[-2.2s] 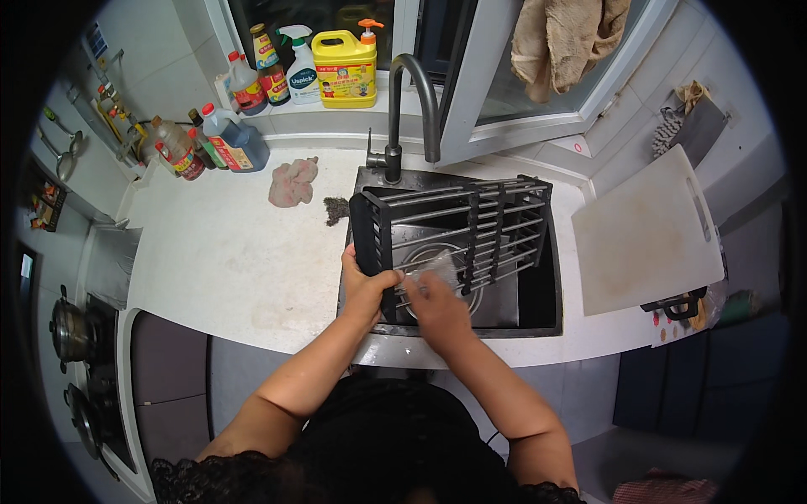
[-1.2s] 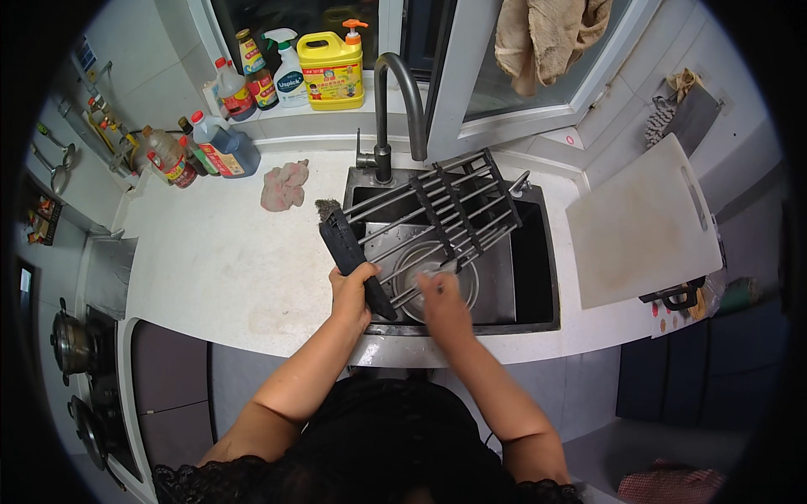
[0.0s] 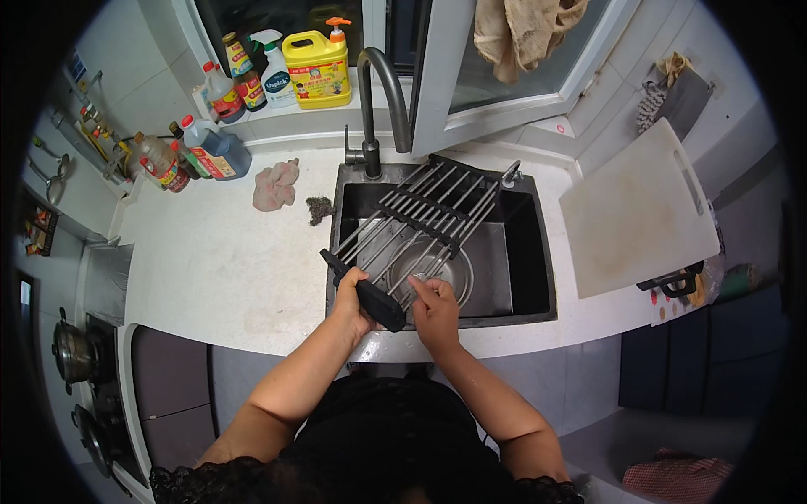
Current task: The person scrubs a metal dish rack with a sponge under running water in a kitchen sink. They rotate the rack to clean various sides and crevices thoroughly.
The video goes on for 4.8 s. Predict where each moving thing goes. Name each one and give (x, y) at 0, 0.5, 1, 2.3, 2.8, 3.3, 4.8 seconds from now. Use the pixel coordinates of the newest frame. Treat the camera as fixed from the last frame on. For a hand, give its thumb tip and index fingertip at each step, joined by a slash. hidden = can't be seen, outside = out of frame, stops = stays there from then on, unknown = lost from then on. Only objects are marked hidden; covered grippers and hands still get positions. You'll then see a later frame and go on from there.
black and steel dish rack: (414, 234) (409, 226) (406, 231) (405, 233) (415, 233) (419, 224) (432, 229)
gray scrubbing cloth: (415, 287) (423, 298) (413, 305) (407, 313) (415, 314) (431, 281) (446, 263)
left hand: (370, 273)/(380, 282) (377, 275)/(373, 278) (372, 280)/(359, 281) (368, 273)/(373, 279) (369, 269)/(389, 276) (370, 265)/(389, 273) (374, 271)/(406, 286)
right hand: (425, 295)/(416, 274) (424, 279)/(437, 275) (416, 296)/(423, 290) (408, 286)/(419, 282) (416, 288)/(415, 284) (432, 279)/(428, 268) (422, 299)/(411, 277)

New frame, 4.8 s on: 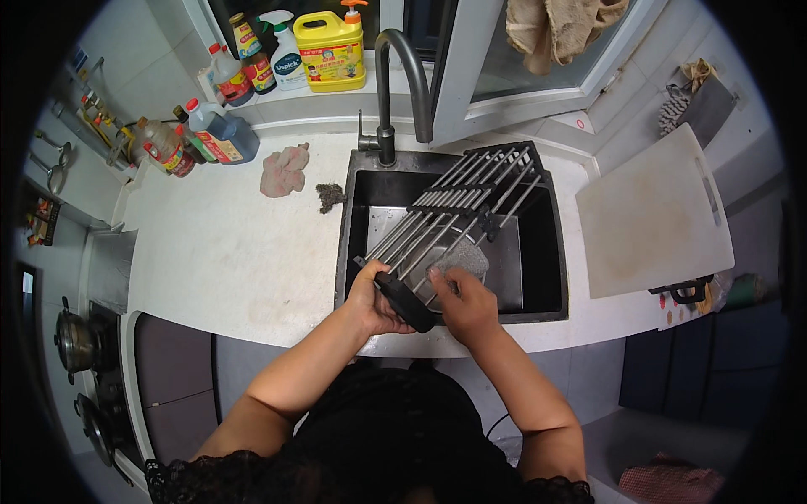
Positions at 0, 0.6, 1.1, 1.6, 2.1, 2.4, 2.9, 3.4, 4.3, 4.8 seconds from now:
black and steel dish rack: (449, 224) (444, 222) (445, 219) (441, 222) (434, 231) (441, 234) (430, 245) (414, 243) stops
gray scrubbing cloth: (464, 262) (460, 261) (453, 276) (452, 288) (482, 241) (480, 199) (487, 200) (478, 241) (472, 243) (484, 232)
left hand: (387, 266)/(419, 282) (389, 265)/(415, 278) (396, 266)/(414, 275) (399, 275)/(396, 281) (387, 281)/(359, 258) (398, 285)/(361, 250) (394, 292)/(347, 238) (389, 285)/(347, 218) (401, 284)/(364, 219) (399, 283)/(361, 215)
right hand: (437, 298)/(427, 275) (450, 293)/(441, 281) (443, 290)/(446, 283) (445, 277)/(446, 270) (479, 249)/(488, 239) (473, 217)/(479, 202) (485, 216)/(486, 205) (487, 246)/(482, 236) (460, 238)/(467, 246) (472, 229)/(479, 231)

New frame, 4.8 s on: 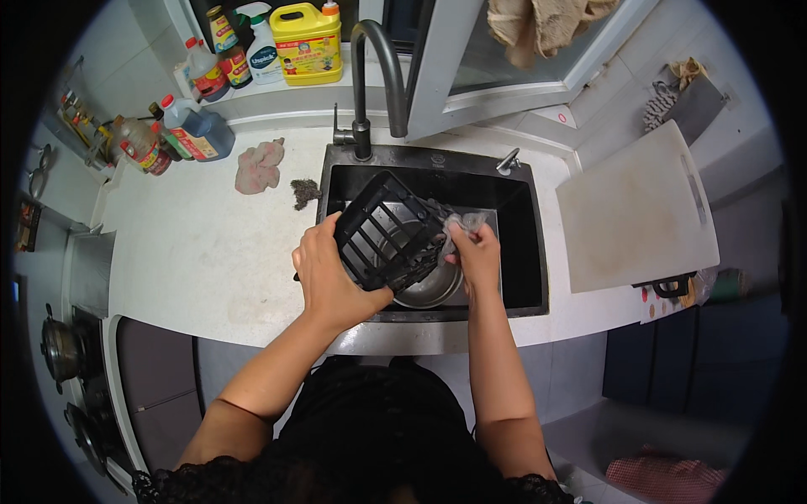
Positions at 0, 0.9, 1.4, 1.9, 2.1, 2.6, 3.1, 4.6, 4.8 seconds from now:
gray scrubbing cloth: (463, 228) (466, 242) (452, 245) (443, 251) (443, 259) (446, 254) (452, 246) (478, 227) (489, 229)
left hand: (375, 282)/(335, 213) (368, 281)/(326, 216) (366, 274)/(321, 209) (375, 275)/(326, 213) (370, 266)/(315, 210) (371, 258)/(319, 211) (378, 254)/(325, 211) (360, 291)/(306, 217) (362, 288)/(306, 218)
right hand: (451, 225)/(458, 227) (461, 236)/(468, 241) (439, 246)/(448, 247) (431, 253)/(447, 258) (427, 260)/(439, 257) (432, 258)/(452, 264) (444, 243)/(457, 250) (465, 227)/(471, 219) (481, 226)/(486, 228)

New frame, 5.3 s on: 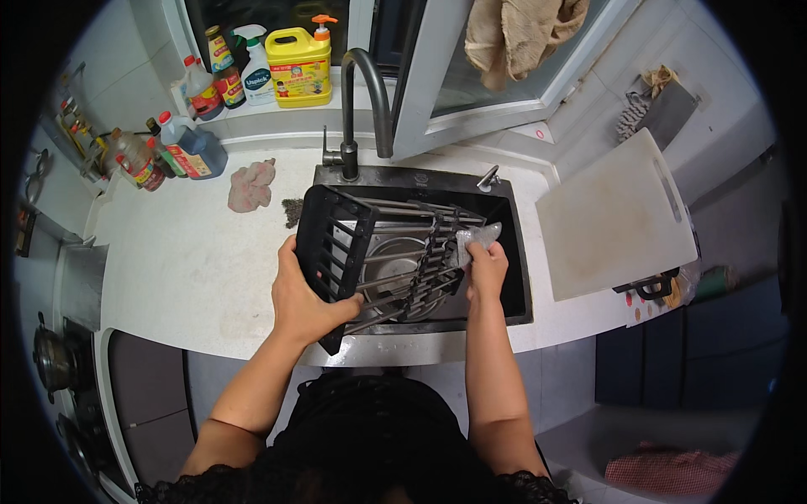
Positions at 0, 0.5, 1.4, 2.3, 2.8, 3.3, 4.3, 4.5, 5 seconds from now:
black and steel dish rack: (391, 262) (391, 262) (397, 269) (390, 278) (388, 271) (379, 222) (388, 211) stops
gray scrubbing cloth: (475, 239) (473, 243) (463, 250) (458, 250) (460, 285) (453, 277) (447, 282) (447, 284) (449, 277)
left hand: (357, 295)/(303, 235) (354, 293)/(299, 237) (366, 306)/(308, 244) (366, 320)/(310, 243) (361, 310)/(315, 232) (271, 257)/(204, 217) (355, 254)/(333, 246) (349, 247)/(338, 244) (376, 270)/(379, 267)
right hand: (467, 241)/(474, 239) (470, 244)/(501, 224) (457, 254)/(469, 253) (462, 249)/(465, 243) (452, 255)/(458, 227) (457, 246)/(461, 225) (456, 248)/(453, 230) (456, 250)/(452, 231) (459, 243)/(456, 225)

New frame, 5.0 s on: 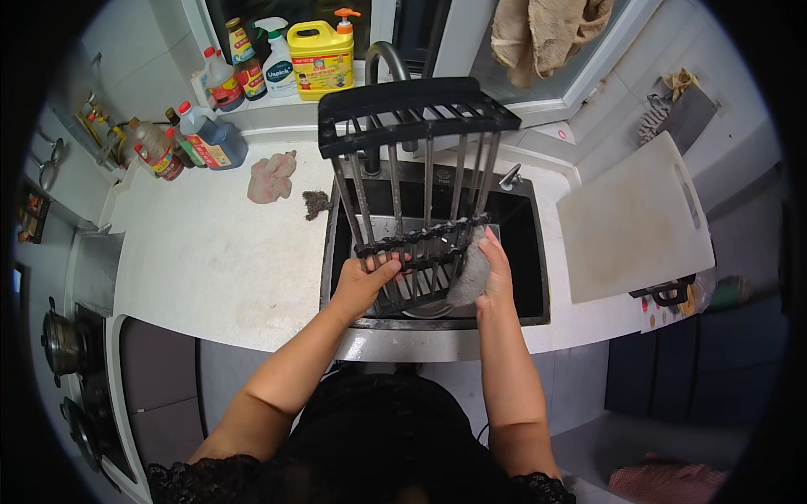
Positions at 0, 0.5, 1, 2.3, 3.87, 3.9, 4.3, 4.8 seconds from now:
black and steel dish rack: (416, 202) (419, 215) (392, 236) (319, 232) (331, 226) (333, 225) (339, 226) (342, 230)
gray scrubbing cloth: (469, 273) (445, 274) (423, 276) (384, 236) hidden hidden hidden hidden
left hand: (397, 264)/(399, 261) (392, 280)/(389, 280) (370, 298)/(367, 301) (333, 288)/(333, 285) (353, 284)/(354, 283) stops
right hand: (481, 240)/(478, 222) (451, 254)/(460, 245) (427, 281)/(426, 265) (396, 248)/(390, 231) (389, 265)/(386, 248) (388, 265)/(385, 247) (389, 269)/(389, 251) (385, 277)/(385, 262)

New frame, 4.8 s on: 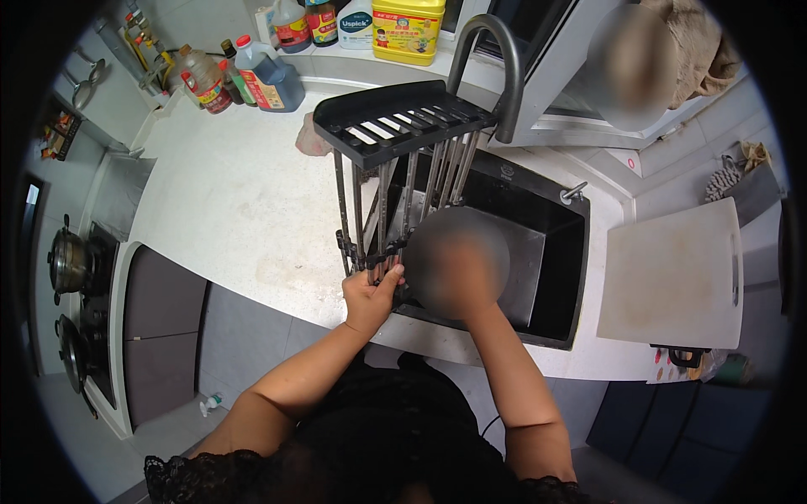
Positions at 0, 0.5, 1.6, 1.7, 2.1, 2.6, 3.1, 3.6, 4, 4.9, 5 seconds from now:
black and steel dish rack: (395, 205) (394, 204) (401, 199) (401, 201) (404, 198) (405, 198) (408, 210) (397, 220) (389, 216) (387, 183) (388, 183)
gray scrubbing cloth: hidden hidden hidden hidden hidden hidden hidden (415, 319) (403, 293) (405, 281) (397, 279)
left hand: (398, 267)/(400, 264) (397, 266)/(398, 264) (397, 265)/(397, 261) (396, 270)/(397, 264) (399, 269)/(399, 265) (400, 268)/(400, 264) (387, 282)/(383, 280) (380, 287)/(378, 280) (377, 283)/(375, 272) (368, 261)/(367, 255) (369, 257)/(370, 252)
right hand: (430, 267)/(433, 251) (443, 257)/(438, 248) (430, 259)/(425, 247) (436, 266)/(432, 253) (430, 269)/(424, 259) (424, 264)/(418, 254) (427, 260)/(422, 252) (409, 286)/(403, 276) (397, 268)/(402, 250) (403, 254)/(407, 243) (395, 249)/(398, 240)

